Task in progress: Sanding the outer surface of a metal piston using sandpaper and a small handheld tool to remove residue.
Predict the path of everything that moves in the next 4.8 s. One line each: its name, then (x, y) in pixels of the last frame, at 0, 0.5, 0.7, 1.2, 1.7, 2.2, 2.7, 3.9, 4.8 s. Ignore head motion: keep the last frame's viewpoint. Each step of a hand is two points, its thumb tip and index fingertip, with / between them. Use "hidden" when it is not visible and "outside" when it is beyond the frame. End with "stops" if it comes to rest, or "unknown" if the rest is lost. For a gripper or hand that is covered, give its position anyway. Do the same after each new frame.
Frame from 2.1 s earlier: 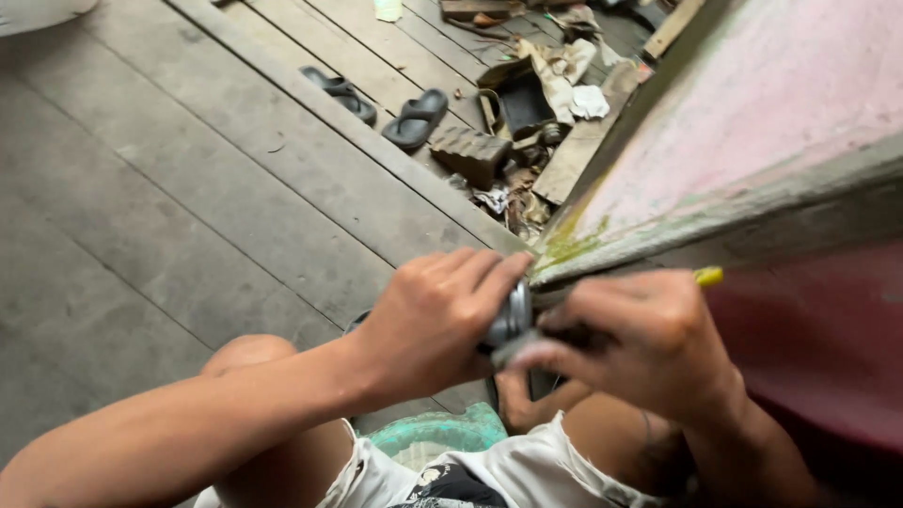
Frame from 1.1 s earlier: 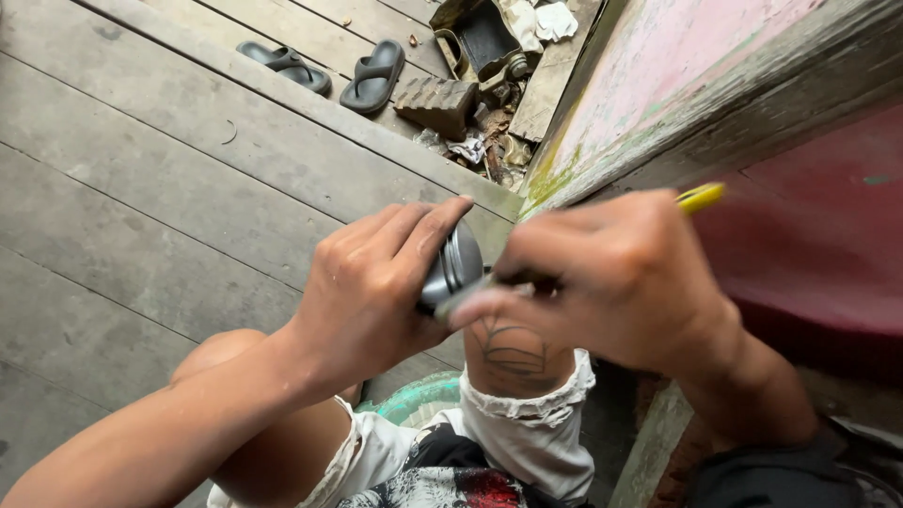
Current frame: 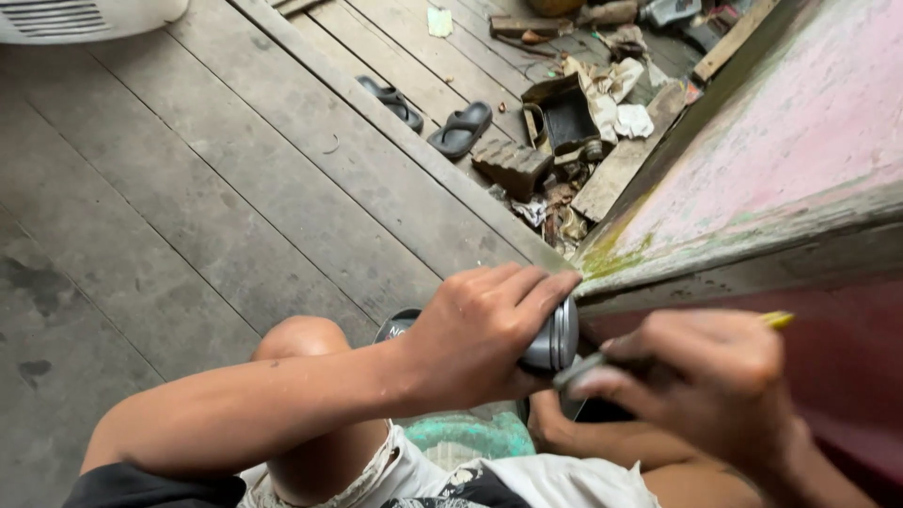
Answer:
grey metal piston: (553, 339) (559, 359) (562, 364) (565, 364) (564, 368) (563, 368) (561, 367) (566, 368) (566, 376)
yellow-handled tool wrapped in sandpaper: (635, 361) (634, 381) (638, 386) (633, 396) (629, 400) (625, 403) (630, 399) (642, 392) (638, 401)
left hand: (549, 359)/(569, 272) (546, 380)/(577, 302) (548, 387)/(582, 308) (556, 387)/(588, 306) (558, 389)/(584, 309) (566, 396)/(584, 309) (552, 393)/(584, 311) (557, 391)/(589, 313) (562, 401)/(587, 321)
right hand: (582, 380)/(626, 361) (575, 401)/(614, 388) (567, 417)/(610, 403) (575, 416)/(617, 405) (572, 419)/(615, 408) (571, 416)/(618, 416) (584, 412)/(622, 408) (586, 408)/(621, 406) (577, 414)/(621, 405)

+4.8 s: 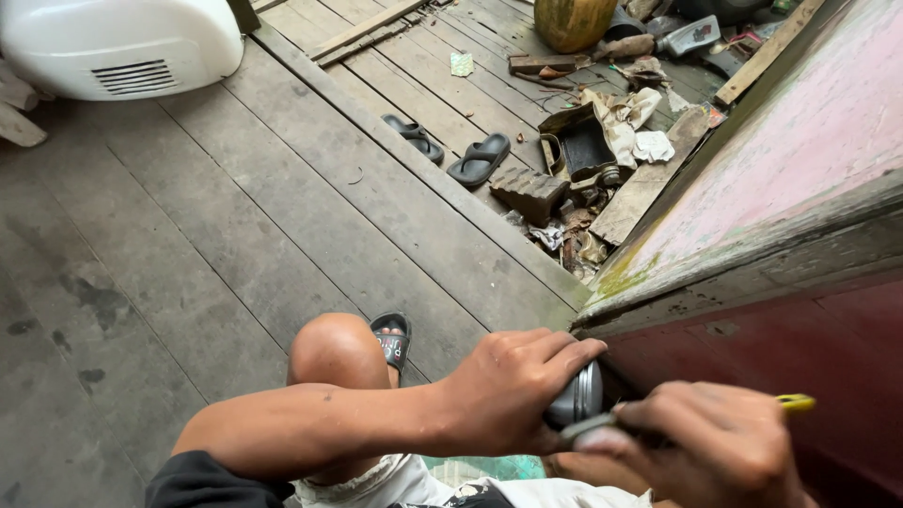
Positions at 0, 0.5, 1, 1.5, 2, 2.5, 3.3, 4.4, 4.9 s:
yellow-handled tool wrapped in sandpaper: (649, 422) (665, 405) (655, 416) (646, 425) (650, 421) (655, 416) (642, 425) (660, 422) (671, 409)
left hand: (574, 421)/(596, 342) (587, 428)/(597, 343) (581, 425)/(597, 341) (581, 422)/(597, 338) (565, 421)/(590, 340) (584, 421)/(587, 339) (581, 426)/(586, 340) (585, 431)/(592, 344) (587, 434)/(591, 344)
right hand: (589, 433)/(632, 425) (602, 428)/(644, 418) (586, 440)/(630, 434) (587, 435)/(633, 439) (592, 435)/(636, 433) (602, 434)/(640, 435) (592, 437)/(634, 440) (607, 426)/(644, 424) (614, 424)/(652, 416)

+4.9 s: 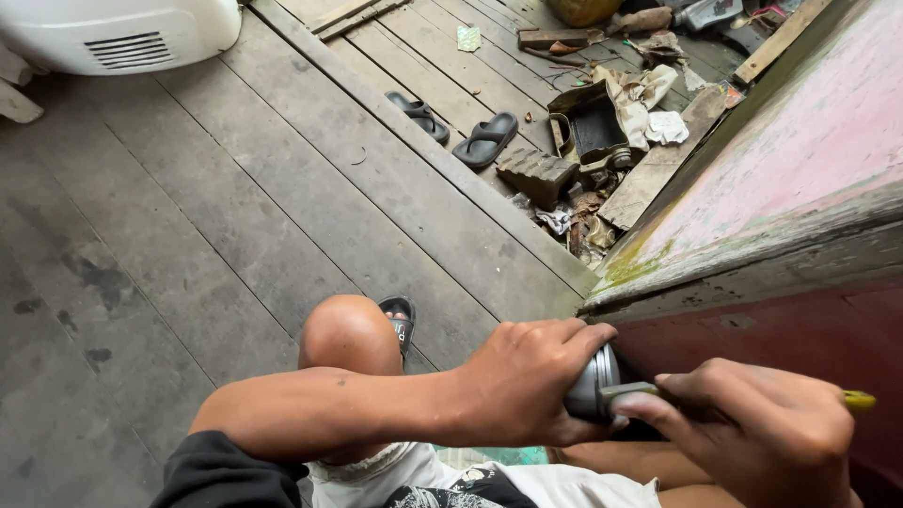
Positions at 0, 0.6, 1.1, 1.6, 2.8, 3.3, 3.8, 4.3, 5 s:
yellow-handled tool wrapped in sandpaper: (684, 397) (673, 407) (684, 395) (666, 409) (658, 417) (687, 396) (677, 388) (660, 408) (657, 411)
right hand: (624, 410)/(664, 403) (617, 415)/(657, 412) (621, 410)/(660, 407) (609, 421)/(653, 420) (611, 425)/(652, 423) (624, 403)/(667, 405) (608, 409)/(651, 406) (611, 416)/(646, 410) (603, 415)/(643, 411)

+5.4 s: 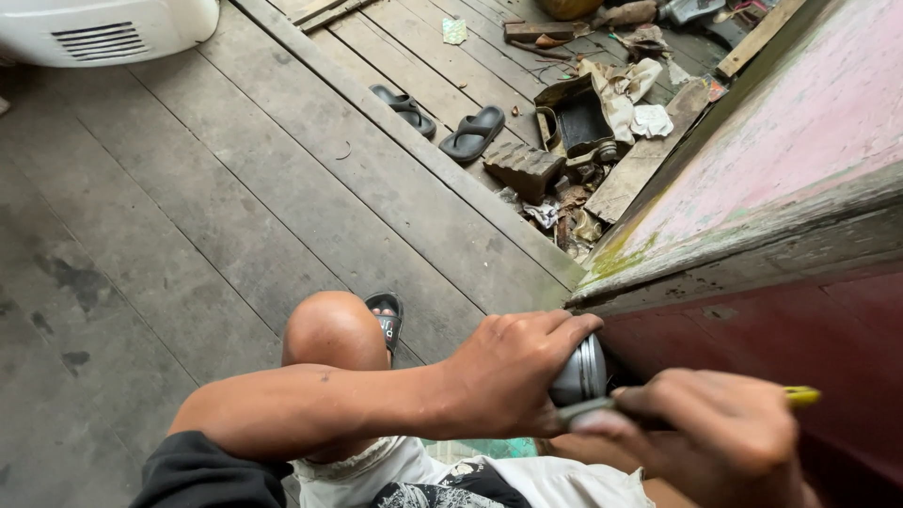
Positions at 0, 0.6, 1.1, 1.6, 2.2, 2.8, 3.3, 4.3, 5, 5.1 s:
yellow-handled tool wrapped in sandpaper: (649, 406) (673, 390) (668, 394) (656, 401) (664, 396) (649, 412) (649, 414) (663, 397) (658, 391) (652, 402)
left hand: (577, 409)/(593, 319) (580, 409)/(593, 317) (592, 434)/(600, 335) (575, 422)/(597, 335) (581, 414)/(594, 324) (584, 422)/(595, 327) (582, 416)/(597, 327) (584, 410)/(596, 323) (589, 408)/(594, 325) (596, 410)/(596, 324)

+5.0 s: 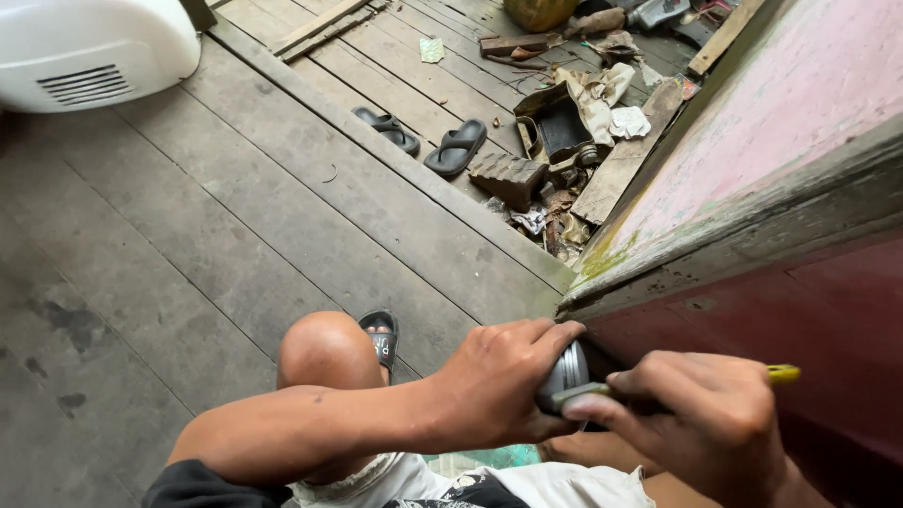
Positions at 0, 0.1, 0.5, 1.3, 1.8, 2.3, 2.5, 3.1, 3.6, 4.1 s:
grey metal piston: (564, 378) (563, 379) (564, 380) (563, 378) (562, 378) (563, 381) (565, 380) (563, 379) (565, 370) (553, 353)
yellow-handled tool wrapped in sandpaper: (638, 389) (633, 400) (650, 388) (636, 395) (633, 392) (625, 408) (645, 390) (619, 407) (666, 356) (681, 339)
left hand: (575, 410)/(575, 328) (581, 412)/(576, 328) (575, 416)/(579, 325) (564, 417)/(577, 327) (595, 417)/(573, 331) (578, 416)/(576, 329) (571, 420)/(579, 331) (579, 417)/(575, 331) (586, 409)/(584, 335) (554, 294)/(589, 331)
right hand: (581, 405)/(626, 410) (578, 411)/(619, 409) (583, 404)/(632, 402) (580, 410)/(623, 407) (582, 413)/(626, 408) (572, 422)/(621, 414) (583, 406)/(626, 404) (570, 419)/(615, 411) (613, 368)/(650, 356) (651, 357)/(659, 332)

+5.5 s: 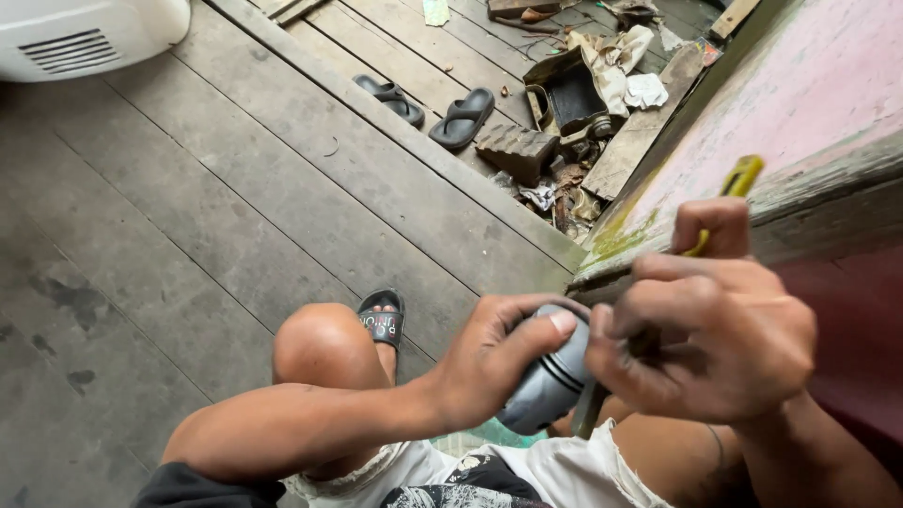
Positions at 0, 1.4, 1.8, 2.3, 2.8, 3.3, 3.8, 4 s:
grey metal piston: (547, 373) (552, 371) (556, 369) (551, 370) (549, 368) (556, 373) (577, 375) (576, 375)
yellow-handled tool wrapped in sandpaper: (642, 327) (654, 337) (671, 323) (661, 330) (657, 337) (673, 312) (706, 314) (642, 359)
left hand: (560, 323)/(596, 337) (569, 328)/(596, 339) (572, 331)/(596, 341) (569, 330)/(592, 339) (564, 325)/(588, 337) (579, 352)/(596, 346) (586, 390)/(583, 304) (576, 377)/(584, 299)
right hand: (611, 293)/(617, 314) (609, 323)/(618, 350) (628, 301)/(637, 327) (622, 309)/(627, 342) (610, 313)/(625, 337) (638, 285)/(656, 299) (692, 284)/(716, 283) (626, 315)/(626, 337)

